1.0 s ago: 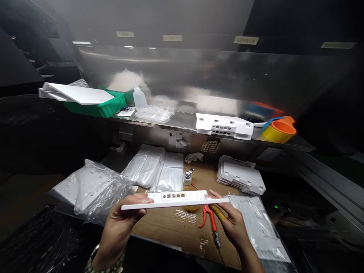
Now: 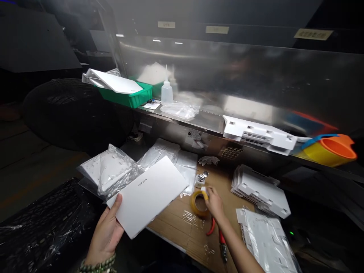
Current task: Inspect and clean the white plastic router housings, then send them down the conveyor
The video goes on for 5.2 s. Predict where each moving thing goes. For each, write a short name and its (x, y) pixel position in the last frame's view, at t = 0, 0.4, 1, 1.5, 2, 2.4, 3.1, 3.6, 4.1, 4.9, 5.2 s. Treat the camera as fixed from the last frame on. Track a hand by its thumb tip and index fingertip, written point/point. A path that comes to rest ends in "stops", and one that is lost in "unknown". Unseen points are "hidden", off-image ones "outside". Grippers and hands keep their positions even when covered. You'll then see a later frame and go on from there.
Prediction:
white plastic router housing: (148, 196) (154, 186) (159, 185) (169, 190) (168, 194) (169, 194) (179, 199) (176, 186) (171, 186) (157, 189) (158, 196)
small white wiping pad: (204, 189) (201, 176) (199, 171) (176, 200) (188, 191) (176, 203) (193, 199) (191, 214) (162, 221) (206, 195) (209, 193)
left hand: (123, 194)/(125, 189) (142, 193)/(141, 188) (147, 207)/(150, 202) (159, 215)/(167, 209) (159, 217)/(166, 214) (159, 217)/(165, 213) (162, 211)/(162, 203) (155, 190)/(157, 179) (161, 189)/(145, 170) (128, 197)/(130, 171) (128, 206)/(126, 176)
right hand: (207, 194)/(204, 187) (200, 179)/(203, 177) (200, 176)/(198, 172) (184, 200)/(180, 197) (186, 201)/(181, 199) (181, 206)/(177, 203) (200, 204)/(194, 199) (192, 221)/(186, 212) (164, 226)/(158, 222) (211, 200)/(204, 196) (214, 195)/(208, 192)

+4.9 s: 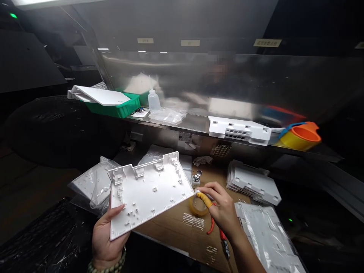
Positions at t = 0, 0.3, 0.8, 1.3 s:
white plastic router housing: (151, 193) (152, 200) (158, 217) (163, 218)
small white wiping pad: (197, 192) (201, 190) (200, 175) (175, 192)
left hand: (122, 205)/(123, 179) (122, 213)/(119, 184) (127, 233)/(122, 200) (158, 223)/(148, 194)
right hand: (202, 196)/(196, 193) (205, 191)/(199, 190) (203, 176)/(198, 173) (182, 194)/(177, 189)

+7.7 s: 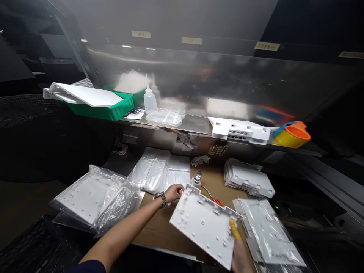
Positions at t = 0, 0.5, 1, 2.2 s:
white plastic router housing: (206, 225) (214, 225) (222, 226) (234, 239)
left hand: (187, 195)/(186, 193) (187, 202)/(187, 196) (198, 208)/(196, 205) (202, 211)/(210, 196)

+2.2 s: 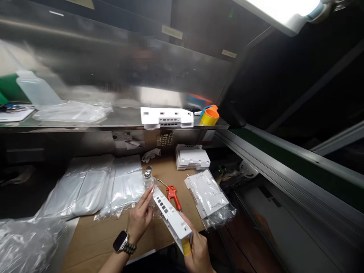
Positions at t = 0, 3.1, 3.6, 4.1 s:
left hand: (148, 206)/(154, 189) (212, 166)/(211, 163) (212, 165)/(212, 161) (217, 162)/(218, 157)
right hand: (185, 236)/(184, 214) (227, 196)/(225, 200) unknown

